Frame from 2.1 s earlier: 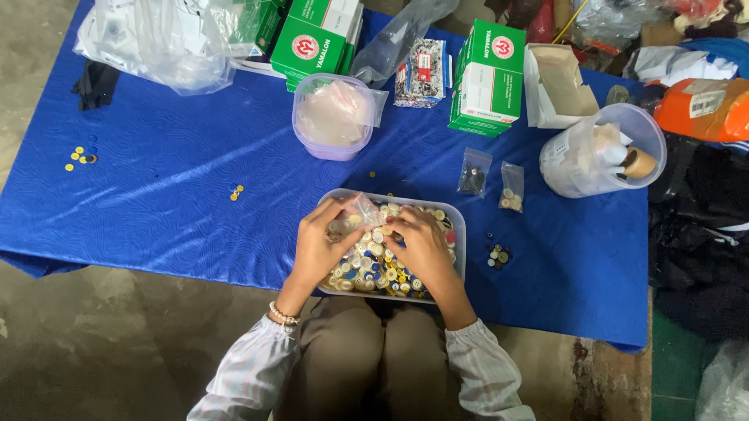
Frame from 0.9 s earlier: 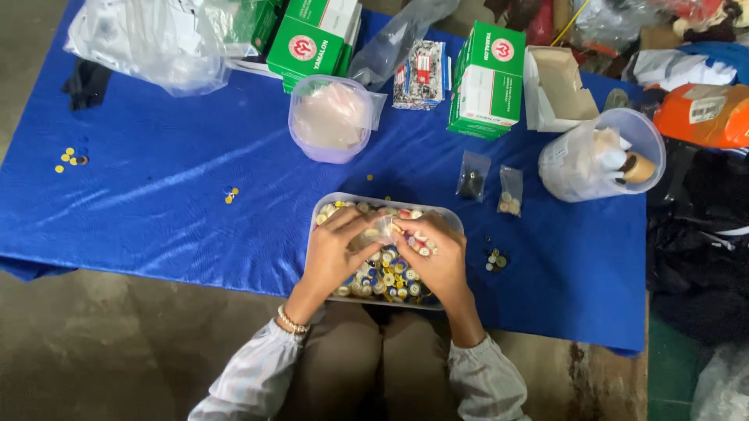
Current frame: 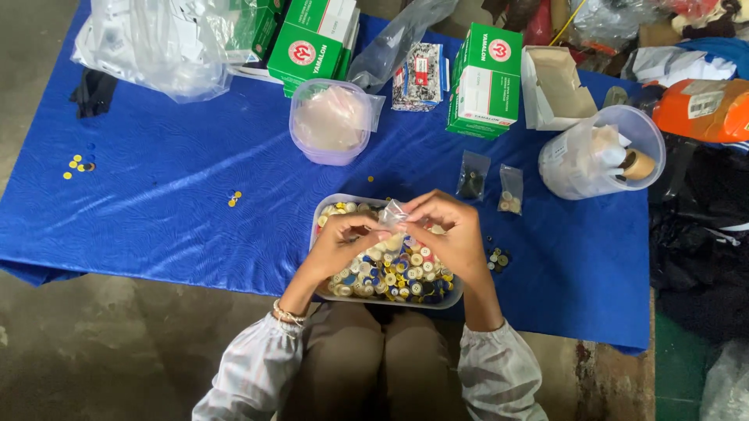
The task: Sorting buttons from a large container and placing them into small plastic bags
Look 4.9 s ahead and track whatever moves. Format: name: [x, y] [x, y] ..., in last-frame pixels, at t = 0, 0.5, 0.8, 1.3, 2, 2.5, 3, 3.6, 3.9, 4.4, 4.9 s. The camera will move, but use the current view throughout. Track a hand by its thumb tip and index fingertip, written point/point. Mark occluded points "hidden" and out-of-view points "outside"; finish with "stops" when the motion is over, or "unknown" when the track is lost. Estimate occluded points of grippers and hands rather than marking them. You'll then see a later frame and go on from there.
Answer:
small clear zip bag with buttons: [392, 222] [390, 234] [391, 240] [411, 242] [421, 238] [400, 240] [366, 233] [369, 232] [376, 237] [385, 237] [378, 245]
small white button: hidden hidden hidden hidden hidden hidden hidden [422, 250] [399, 234] [401, 223] [389, 238]
left hand: [387, 236]/[392, 231] [394, 248]/[399, 237] [393, 266]/[378, 250] [302, 398]/[285, 386] outside [386, 239]/[401, 234] [356, 236]/[360, 232] [361, 242]/[368, 220] [376, 248]/[378, 226] [390, 254]/[381, 226] [392, 262]/[382, 223]
right hand: [400, 229]/[409, 222] [404, 229]/[404, 221] [408, 233]/[415, 217] [427, 238]/[435, 223] [434, 237]/[444, 226] [414, 240]/[417, 228] [423, 258]/[424, 254] [420, 256]/[421, 248] [396, 242]/[400, 232] [402, 235]/[401, 223] [390, 239]/[391, 236]

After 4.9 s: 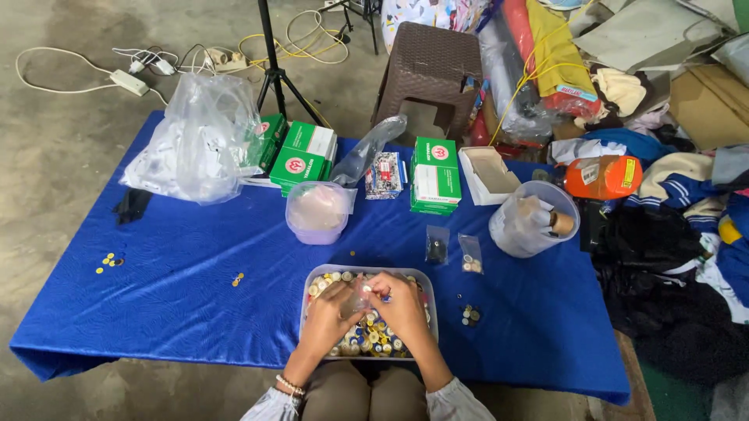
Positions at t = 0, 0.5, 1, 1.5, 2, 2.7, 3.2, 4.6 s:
left hand: [370, 310]/[360, 278] [373, 300]/[358, 260] [370, 299]/[358, 260] [357, 307]/[362, 303] [356, 302]/[358, 303] [365, 300]/[366, 303] [362, 296]/[361, 300] [375, 312]/[371, 305]
right hand: [367, 290]/[368, 287] [365, 273]/[370, 280] [360, 285]/[364, 281] [366, 301]/[368, 304] [373, 300]/[368, 299] [380, 295]/[380, 288] [377, 294]/[378, 285] [380, 289]/[378, 284]

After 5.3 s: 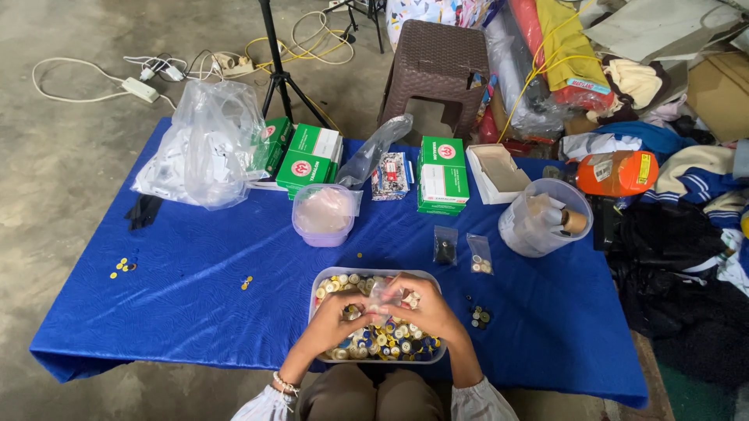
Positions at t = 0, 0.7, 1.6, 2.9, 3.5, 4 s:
small clear zip bag with buttons: [380, 299] [379, 301] [385, 284] [330, 283] [364, 295] [368, 291]
left hand: [378, 318]/[383, 307] [382, 320]/[379, 316] [378, 304]/[380, 282] [324, 290]/[339, 256] [380, 307]/[372, 277] [381, 303]/[371, 277]
right hand: [380, 309]/[387, 303] [382, 302]/[394, 303] [391, 284]/[395, 284] [395, 303]/[392, 299] [396, 300]/[400, 293] [375, 295]/[374, 282]

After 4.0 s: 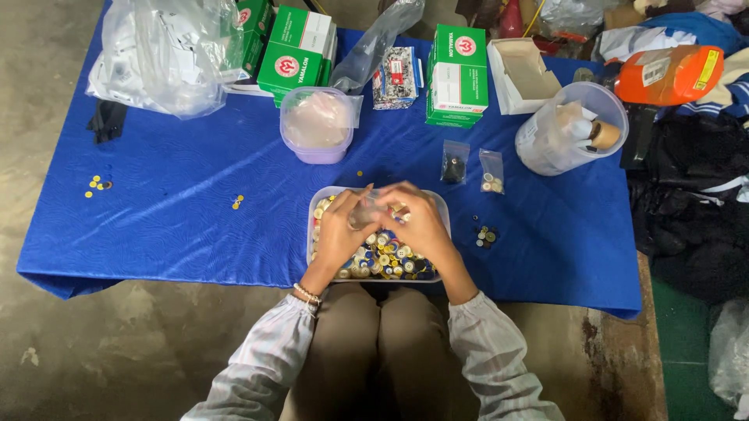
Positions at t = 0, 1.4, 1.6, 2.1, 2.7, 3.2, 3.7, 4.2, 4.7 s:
small clear zip bag with buttons: [369, 212] [434, 177] [448, 177] [460, 187] [459, 175] [447, 210] [449, 216] [453, 222] [455, 230]
left hand: [383, 224]/[372, 195] [399, 200]/[400, 190] [409, 201]/[409, 192] [420, 195]/[423, 191] [427, 196]/[435, 164] [432, 221]/[434, 187] [444, 214]/[448, 208] [450, 218]/[464, 210] [423, 260]/[423, 239]
right hand: [377, 216]/[376, 202] [422, 207]/[436, 198] [445, 198]/[474, 212] [473, 178]/[493, 186] [485, 166]/[490, 176] [470, 197]/[472, 204] [462, 206]/[468, 192] [461, 208]/[466, 196] [385, 245]/[394, 202]

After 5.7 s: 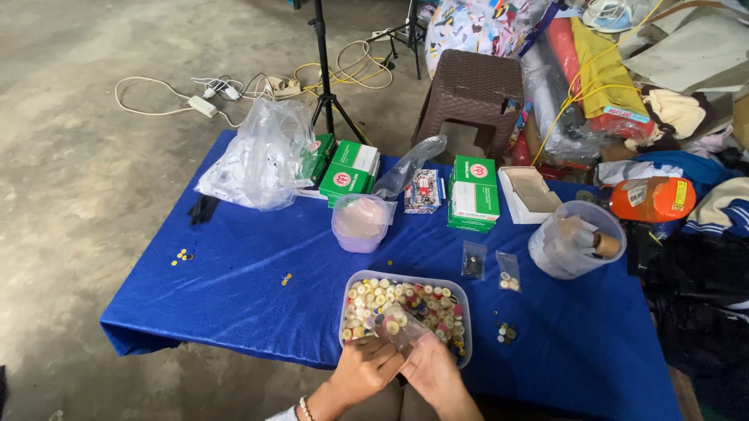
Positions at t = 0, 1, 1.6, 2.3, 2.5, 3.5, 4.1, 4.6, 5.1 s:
small clear zip bag with buttons: [400, 326] [414, 340] [426, 344] [431, 313] [427, 314] [427, 311] [437, 316] stops
left hand: [404, 351]/[398, 357] [417, 333]/[420, 333] [420, 338]/[422, 338] [432, 308]/[438, 298] [433, 304]/[438, 301] [428, 301]/[429, 303] [435, 303]/[436, 305] [435, 304]/[429, 307] [434, 303]/[426, 307]
right hand: [415, 329]/[399, 326] [419, 338]/[417, 325] [444, 341]/[443, 338] [446, 306]/[445, 301] [439, 309]/[437, 307] [440, 301]/[433, 301] [451, 308]/[439, 308] [443, 308]/[434, 305] [438, 310]/[432, 307]

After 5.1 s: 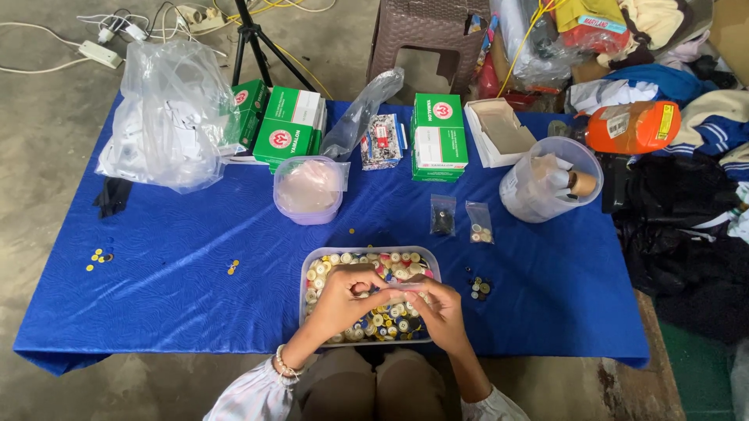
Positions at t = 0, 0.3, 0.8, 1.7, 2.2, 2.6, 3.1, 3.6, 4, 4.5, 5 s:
small clear zip bag with buttons: [403, 291] [402, 291] [518, 239] [496, 222] [496, 231] stops
small clear empty zip bag: [329, 175] [329, 175] [329, 175] [309, 160] [373, 227] [361, 275] [346, 299] [320, 300] [331, 297] [342, 293] [356, 286]
small white button: hidden hidden hidden hidden hidden hidden hidden hidden hidden [371, 287] [368, 271]
left hand: [399, 293]/[389, 298] [397, 290]/[387, 299] [308, 220]/[303, 229] [309, 167]/[315, 167] [357, 247]/[366, 243] [355, 283]/[361, 278] [350, 305]/[344, 309] [322, 305]/[314, 310] [333, 308]/[319, 297] [347, 304]/[339, 275] [366, 292]/[358, 272]
right hand: [405, 294]/[398, 290] [403, 294]/[399, 291] [521, 222]/[524, 226] [463, 212]/[462, 211] [389, 223]/[383, 220] [376, 278]/[372, 266] [360, 308]/[357, 308] [362, 296]/[361, 292] [358, 305]/[359, 303] [372, 289]/[370, 281] [372, 277]/[374, 267]

